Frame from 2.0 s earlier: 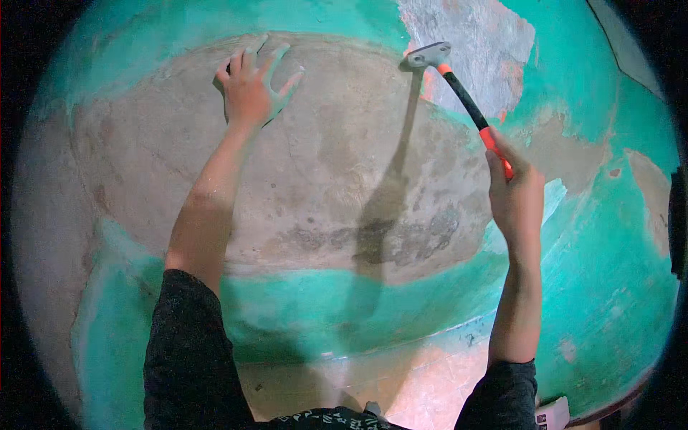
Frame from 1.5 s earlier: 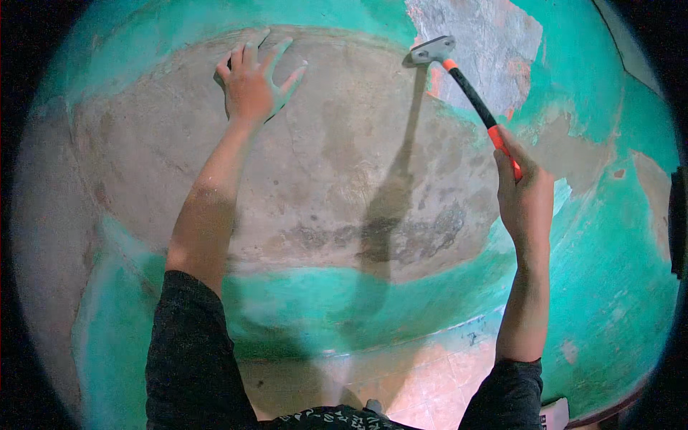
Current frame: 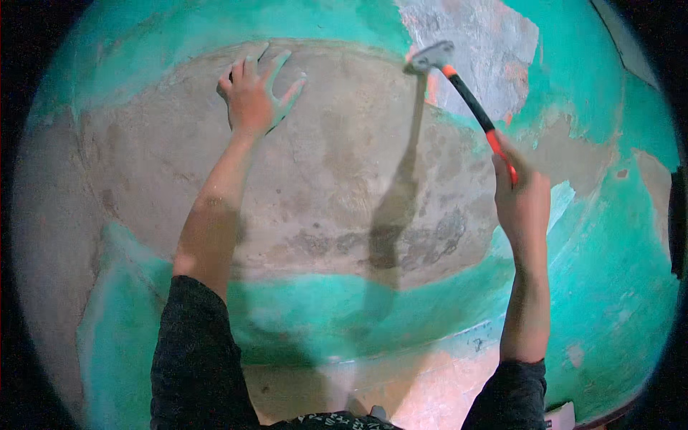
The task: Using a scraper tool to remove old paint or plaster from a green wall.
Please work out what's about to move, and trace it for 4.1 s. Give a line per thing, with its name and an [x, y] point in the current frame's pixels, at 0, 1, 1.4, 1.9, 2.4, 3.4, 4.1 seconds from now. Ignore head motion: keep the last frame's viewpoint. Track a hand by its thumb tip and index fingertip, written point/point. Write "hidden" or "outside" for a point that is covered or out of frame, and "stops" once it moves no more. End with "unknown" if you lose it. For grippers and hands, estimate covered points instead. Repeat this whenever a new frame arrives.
paint scraper with orange and black handle: [471, 102] [471, 88] [475, 85] [468, 70] [467, 66] [459, 46] [464, 58]
right hand: [496, 154]/[495, 128] [500, 137]/[498, 114] [507, 136]/[506, 115] [503, 128]/[500, 105] [500, 119]/[496, 94] [493, 98]/[489, 75] [499, 105]/[495, 83]

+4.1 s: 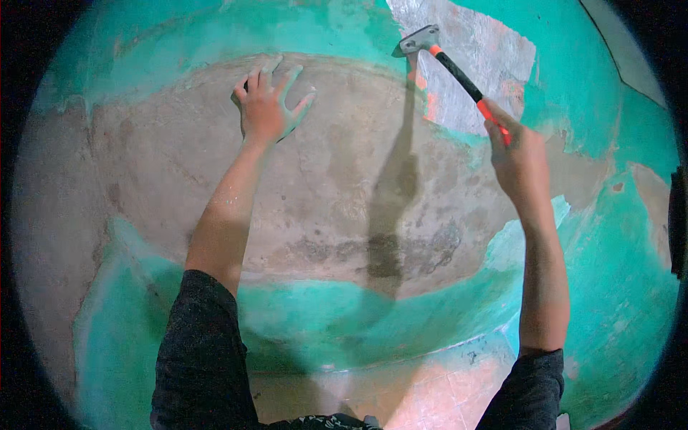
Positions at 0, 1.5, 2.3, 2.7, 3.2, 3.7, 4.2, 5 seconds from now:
paint scraper with orange and black handle: [460, 77] [465, 79] [460, 73] [455, 55] [451, 52] [450, 50] [446, 42] [440, 32]
right hand: [492, 121]/[489, 100] [495, 123]/[490, 100] [488, 112]/[484, 91] [489, 99]/[485, 79] [486, 94]/[482, 73] [487, 92]/[483, 71] [479, 79]/[476, 61] [480, 73]/[475, 56]

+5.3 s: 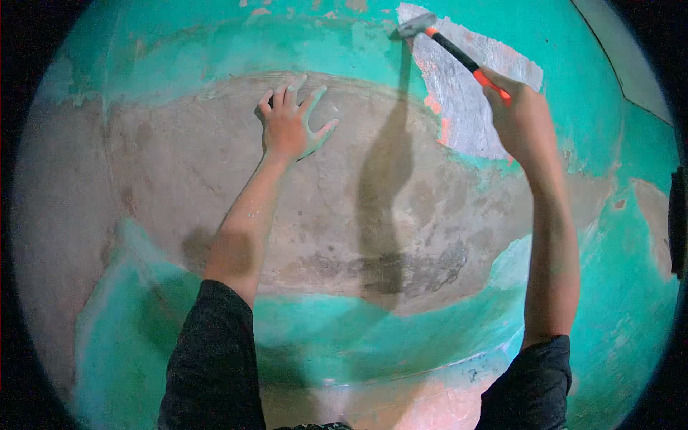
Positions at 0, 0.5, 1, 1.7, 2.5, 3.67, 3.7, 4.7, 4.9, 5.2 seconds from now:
paint scraper with orange and black handle: [457, 54] [455, 38] [451, 42] [444, 34] [443, 31] [446, 34] [445, 35] [443, 30] [448, 37] [445, 47]
right hand: [489, 89]/[484, 73] [486, 76]/[482, 61] [479, 79]/[476, 67] [470, 65]/[465, 51] [470, 64]/[465, 54] [473, 65]/[464, 49] [473, 65]/[464, 49] [467, 65]/[462, 54] [469, 68]/[463, 53] [466, 83]/[465, 68]

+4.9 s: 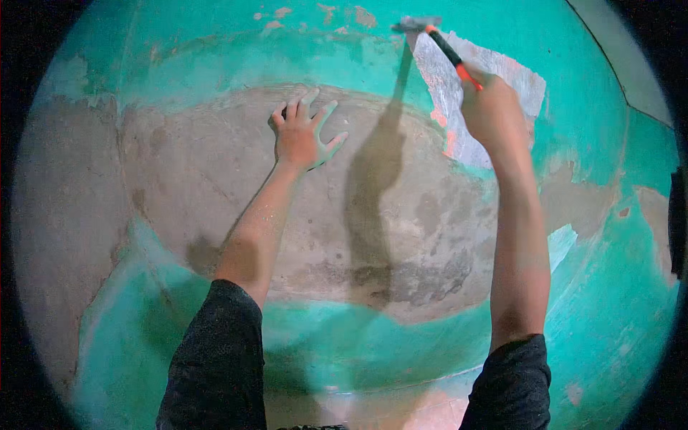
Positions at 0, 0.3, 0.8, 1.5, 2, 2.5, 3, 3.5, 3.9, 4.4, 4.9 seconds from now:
paint scraper with orange and black handle: [447, 51] [445, 60] [471, 178] [478, 342] [497, 343] [523, 335] [521, 327] [518, 324] [521, 326] [527, 320] [523, 325]
left hand: [341, 134]/[333, 101] [337, 135]/[330, 103] [373, 190]/[369, 151] [475, 325]/[475, 325] [498, 331]/[496, 337] [524, 325]/[522, 330] [524, 323]/[520, 326] [522, 316]/[518, 320] [524, 316]/[520, 322] [530, 311]/[526, 316] [524, 316]/[521, 321]
right hand: [468, 80]/[462, 65] [466, 95]/[465, 80] [485, 228]/[488, 209] [488, 377]/[492, 361] [507, 371]/[508, 359] [527, 358]/[527, 348] [520, 345]/[520, 341] [518, 340]/[515, 338] [520, 342]/[519, 341] stops

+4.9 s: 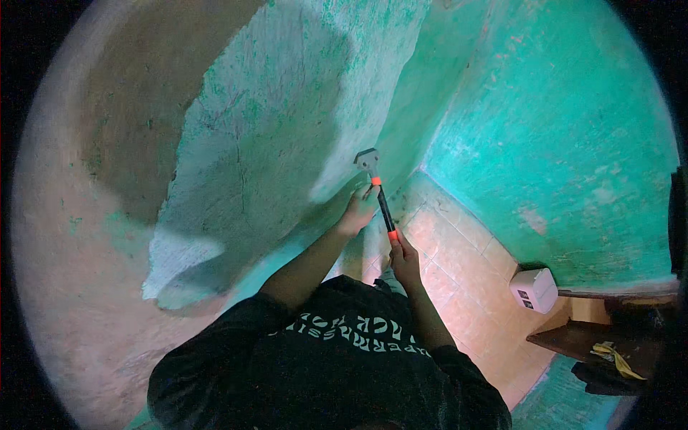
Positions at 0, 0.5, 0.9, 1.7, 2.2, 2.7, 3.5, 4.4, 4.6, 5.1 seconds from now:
paint scraper with orange and black handle: [383, 203] [388, 200] [377, 205] [390, 199] [389, 202] [398, 188] [391, 199] [399, 186] [398, 184] [395, 190]
left hand: [377, 187]/[378, 191] [382, 185]/[384, 190] [372, 188]/[374, 194] [386, 183]/[386, 186] [384, 183]/[387, 186] [389, 172]/[392, 172] [383, 185]/[381, 193] [394, 173]/[394, 177] [390, 170]/[391, 172] [386, 174]/[387, 176]
right hand: [394, 240]/[393, 227] [396, 239]/[397, 227] [388, 244]/[387, 231] [399, 234]/[396, 223] [401, 235]/[401, 222] [409, 225]/[408, 212] [405, 232]/[404, 221] [412, 223]/[410, 214] [410, 221]/[408, 212] [409, 227]/[408, 217]

